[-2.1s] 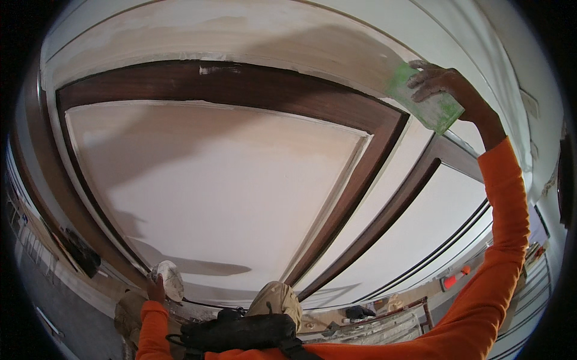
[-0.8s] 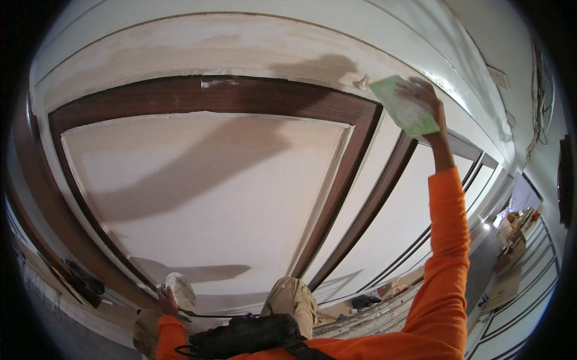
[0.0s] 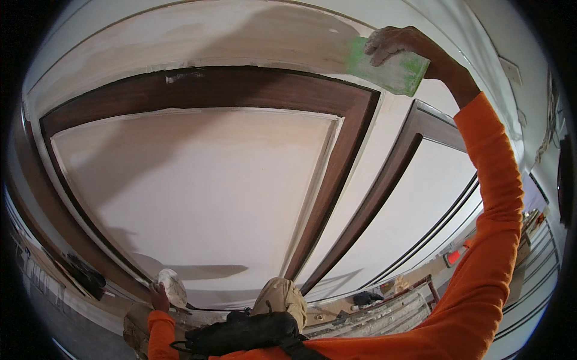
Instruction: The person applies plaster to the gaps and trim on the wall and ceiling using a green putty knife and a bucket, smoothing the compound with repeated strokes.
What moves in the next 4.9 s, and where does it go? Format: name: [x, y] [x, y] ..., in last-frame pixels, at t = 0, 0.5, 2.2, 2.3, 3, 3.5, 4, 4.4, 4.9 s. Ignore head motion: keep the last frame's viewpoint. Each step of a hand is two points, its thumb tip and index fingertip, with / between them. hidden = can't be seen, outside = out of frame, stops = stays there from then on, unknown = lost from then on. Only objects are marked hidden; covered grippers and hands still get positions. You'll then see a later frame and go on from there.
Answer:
green putty knife: [388, 67] [434, 96] [350, 156] [358, 166] [402, 146] [397, 168] [397, 130] [370, 187] [369, 122]
small white plaster bucket: [172, 288] [173, 286] [150, 275] [150, 273] [173, 266] [204, 262] [204, 267] stops
left hand: [161, 285]/[150, 282] [160, 281]/[152, 279] [133, 258]/[144, 252] [133, 258]/[144, 251] [148, 260]/[157, 253] [176, 261]/[187, 248] [180, 266]/[189, 253] [183, 262]/[195, 253] [174, 266]/[188, 253]
right hand: [389, 72]/[378, 62] [434, 102]/[427, 92] [343, 163]/[368, 143] [352, 166]/[372, 148] [388, 149]/[395, 140] [383, 169]/[389, 156] [393, 133]/[397, 114] [365, 193]/[365, 175] [363, 143]/[383, 122]

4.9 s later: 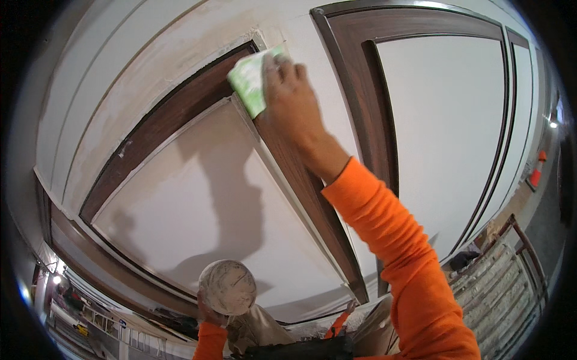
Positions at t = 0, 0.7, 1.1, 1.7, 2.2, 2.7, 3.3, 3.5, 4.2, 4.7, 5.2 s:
green putty knife: [254, 79] [296, 37] [338, 131] [304, 28] [341, 120] [344, 185] [333, 124] [320, 97] [358, 212] [345, 161] [334, 113]
small white plaster bucket: [227, 288] [230, 291] [236, 286] [231, 290] [233, 290] [235, 294] [233, 296] [235, 296] [236, 301] stops
left hand: [198, 289]/[213, 276] [203, 294]/[215, 284] [208, 288]/[221, 278] [204, 293]/[217, 281] [207, 292]/[219, 282] [208, 294]/[221, 284] [209, 304]/[216, 292] [208, 301]/[219, 290] [210, 305]/[219, 295] [221, 314]/[213, 302] [215, 309]/[219, 298]
right hand: [271, 102]/[271, 66] [291, 54]/[288, 34] [335, 147]/[324, 128] [303, 38]/[294, 14] [336, 135]/[331, 119] [337, 186]/[342, 159] [337, 130]/[315, 113] [330, 108]/[304, 89] [365, 210]/[347, 202] [356, 173]/[334, 164] [346, 126]/[319, 107]

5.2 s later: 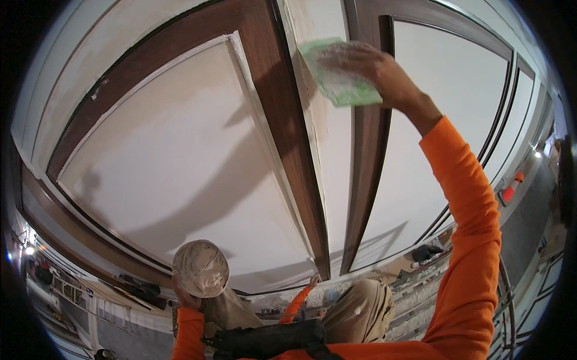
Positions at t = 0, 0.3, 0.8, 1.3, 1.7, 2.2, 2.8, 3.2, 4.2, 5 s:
green putty knife: [339, 73] [347, 166] [336, 144] [336, 95] [351, 133] [350, 118] [340, 155] [347, 121] [343, 38] [357, 50]
small white plaster bucket: [200, 268] [203, 266] [197, 273] [205, 268] [203, 269] [205, 269] [208, 266] [208, 265] [197, 256] [197, 262]
left hand: [179, 276]/[183, 262] [178, 273]/[186, 259] [179, 282]/[180, 267] [177, 276]/[186, 264] [185, 284]/[183, 267] [181, 279]/[189, 263] [185, 280]/[190, 264] [183, 271]/[190, 259] [173, 264]/[180, 252] [188, 273]/[179, 259]
right hand: [348, 90]/[325, 62] [355, 166]/[334, 151] [348, 154]/[327, 135] [347, 105]/[319, 85] [342, 155]/[330, 127] [335, 122]/[328, 91] [347, 167]/[327, 151] [346, 133]/[331, 106] [344, 52]/[325, 18] [347, 77]/[338, 48]

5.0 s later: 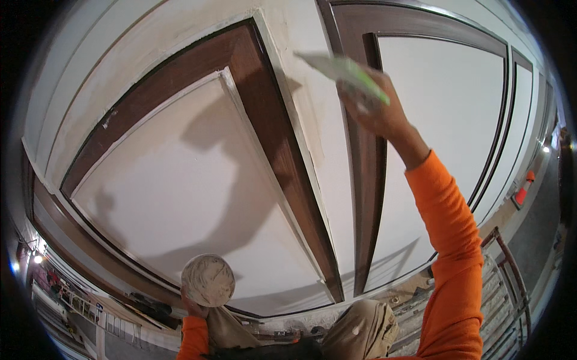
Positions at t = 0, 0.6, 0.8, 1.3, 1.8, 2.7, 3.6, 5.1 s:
green putty knife: [344, 73] [277, 48] [338, 21] [315, 47] [327, 69] [321, 40] [328, 220] [305, 222]
small white plaster bucket: [208, 281] [209, 281] [213, 278] [217, 277] [216, 277] [216, 278] [265, 266] [219, 251]
left hand: [199, 291]/[191, 278] [198, 292]/[196, 278] [198, 293]/[197, 276] [191, 283]/[201, 269] [190, 284]/[201, 271] [189, 285]/[199, 271] [228, 262]/[243, 255] [186, 255]/[199, 250]
right hand: [337, 102]/[326, 74] [275, 70]/[276, 43] [330, 30]/[315, 8] [327, 59]/[296, 36] [338, 82]/[304, 59] [329, 60]/[304, 30] [338, 228]/[325, 220] [313, 221]/[304, 216]

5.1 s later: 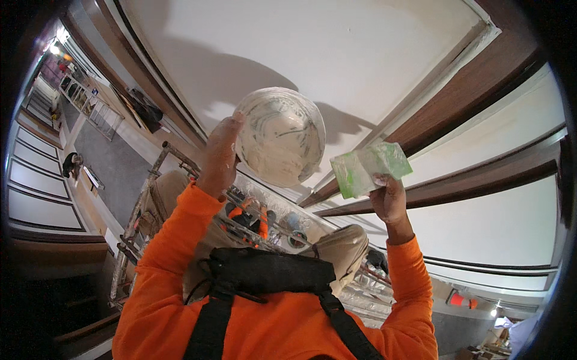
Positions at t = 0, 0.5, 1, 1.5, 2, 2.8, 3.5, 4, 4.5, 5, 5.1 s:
green putty knife: [371, 169] [360, 172] [307, 196] [351, 187] [342, 161] [301, 166] [420, 179] [547, 113] [528, 116] [549, 97] [537, 81]
small white plaster bucket: [279, 137] [276, 136] [273, 134] [263, 135] [256, 132] [276, 144] [267, 151] [235, 137] [229, 146] [231, 145] [225, 147]
left hand: [237, 119]/[252, 116] [238, 129]/[242, 111] [238, 136]/[239, 112] [231, 130]/[233, 112] [226, 112]/[238, 113] [255, 114]/[260, 129] [240, 129]/[254, 123] [204, 115]/[218, 114] [202, 124]/[216, 123] [201, 126]/[216, 124] [197, 128]/[212, 126]
right hand: [379, 178]/[373, 162] [362, 185]/[363, 167] [311, 205]/[309, 180] [353, 189]/[371, 157] [347, 162]/[347, 163] [295, 176]/[294, 168] [421, 190]/[421, 172] unknown

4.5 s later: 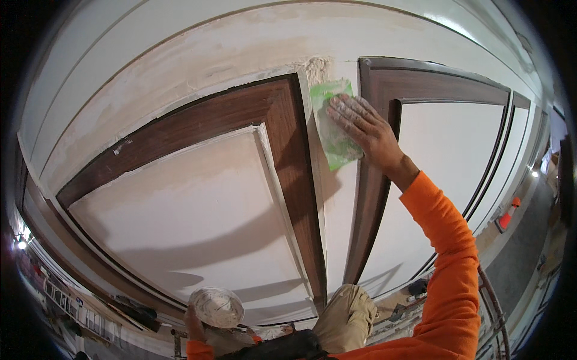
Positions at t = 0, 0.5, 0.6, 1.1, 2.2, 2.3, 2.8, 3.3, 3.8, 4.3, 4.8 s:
green putty knife: [336, 124] [325, 98] [308, 107] [343, 82] [365, 119] [355, 87] [346, 102] [352, 114] [355, 172] [343, 108] [352, 202]
small white plaster bucket: [216, 308] [217, 306] [214, 310] [198, 308] [199, 314] [199, 312] [208, 316] [205, 314] [203, 317] [205, 319] [205, 309]
left hand: [188, 302]/[197, 297] [187, 304]/[198, 298] [186, 307]/[196, 301] [172, 310]/[180, 302] [173, 314]/[184, 307] [174, 313]/[184, 306] [181, 317]/[190, 310] [180, 313]/[190, 306] [176, 319]/[184, 311] [179, 318]/[186, 312] [178, 311]/[186, 305]
right hand: [347, 138]/[330, 112] [330, 116]/[320, 77] [315, 125]/[315, 86] [356, 101]/[332, 62] [371, 134]/[349, 98] [363, 110]/[341, 71] [357, 125]/[331, 86] [360, 133]/[337, 99] [363, 177]/[340, 155] [357, 128]/[332, 96] [355, 213]/[340, 189]

